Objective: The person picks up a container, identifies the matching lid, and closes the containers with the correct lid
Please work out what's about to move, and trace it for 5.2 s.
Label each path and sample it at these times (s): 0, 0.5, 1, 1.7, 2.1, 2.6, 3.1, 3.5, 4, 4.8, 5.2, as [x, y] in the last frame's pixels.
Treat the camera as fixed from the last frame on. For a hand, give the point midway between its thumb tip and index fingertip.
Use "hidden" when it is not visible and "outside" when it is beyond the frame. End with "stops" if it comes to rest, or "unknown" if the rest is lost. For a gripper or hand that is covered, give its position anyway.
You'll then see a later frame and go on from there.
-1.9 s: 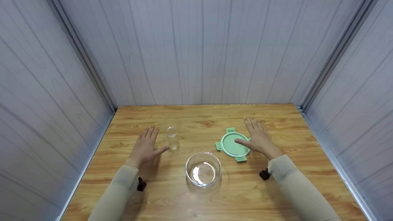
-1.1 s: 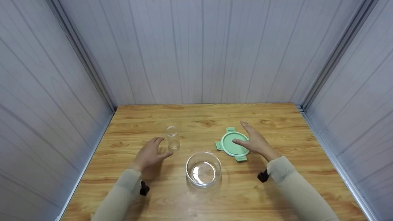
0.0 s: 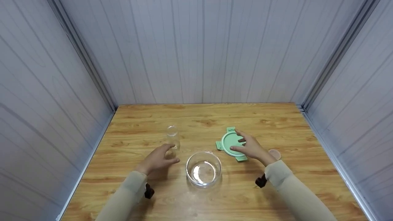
left hand: [175, 151] [178, 151] [181, 152] [186, 155] [188, 157] [189, 158] [191, 159] [192, 159] [192, 158] stops
right hand: [230, 136] [228, 140] [226, 143] [222, 151] [218, 155] [215, 159] [214, 162] [214, 162] [214, 160] [217, 156] [222, 151]

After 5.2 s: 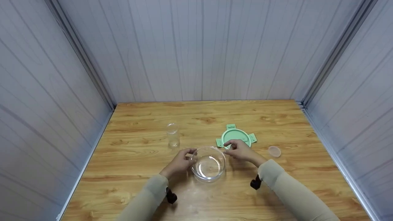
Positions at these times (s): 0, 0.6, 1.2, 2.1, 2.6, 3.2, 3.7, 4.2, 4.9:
right hand: [222, 148] [231, 140] [239, 134] [249, 133] [249, 135] [249, 135] [249, 136] stops

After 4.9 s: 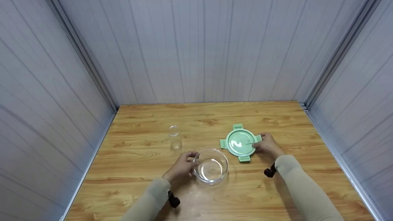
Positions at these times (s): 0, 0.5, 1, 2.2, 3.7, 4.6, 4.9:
mint green lid with four locking tabs: [241, 142] [242, 143] [242, 142] [239, 137] [225, 137] [221, 141] [221, 143]
left hand: [197, 158] [197, 158] [197, 158] [199, 148] [207, 138] [202, 143] [203, 144]
right hand: [254, 140] [252, 141] [252, 140] [249, 135] [238, 137] [233, 141] [233, 143]

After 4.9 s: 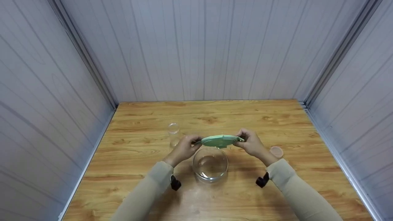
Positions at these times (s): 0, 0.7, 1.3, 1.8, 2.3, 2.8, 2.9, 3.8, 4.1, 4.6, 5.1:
mint green lid with four locking tabs: [220, 141] [218, 142] [217, 142] [217, 143] [218, 144] [218, 145] [218, 145] [214, 151] [212, 155] [211, 160] [211, 162]
left hand: [202, 141] [200, 142] [199, 143] [199, 144] [201, 146] [201, 145] [202, 146] [199, 144] [196, 150] [195, 155] [195, 156]
right hand: [232, 140] [229, 139] [230, 134] [229, 139] [229, 140] [230, 139] [230, 139] [226, 144] [225, 148] [223, 153] [223, 158]

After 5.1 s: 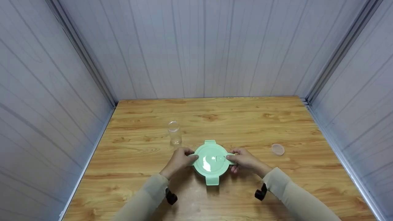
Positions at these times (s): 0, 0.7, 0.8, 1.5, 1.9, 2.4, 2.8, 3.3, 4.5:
left hand: [196, 155] [196, 152] [196, 152] [202, 154] [200, 158] [202, 157] [205, 149] stops

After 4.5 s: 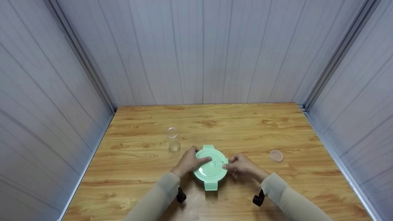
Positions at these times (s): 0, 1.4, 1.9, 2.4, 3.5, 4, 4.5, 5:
left hand: [204, 154] [204, 155] [204, 155] [204, 154] [201, 152] [201, 152] [196, 157] [190, 163]
right hand: [224, 166] [224, 166] [222, 166] [224, 163] [211, 151] stops

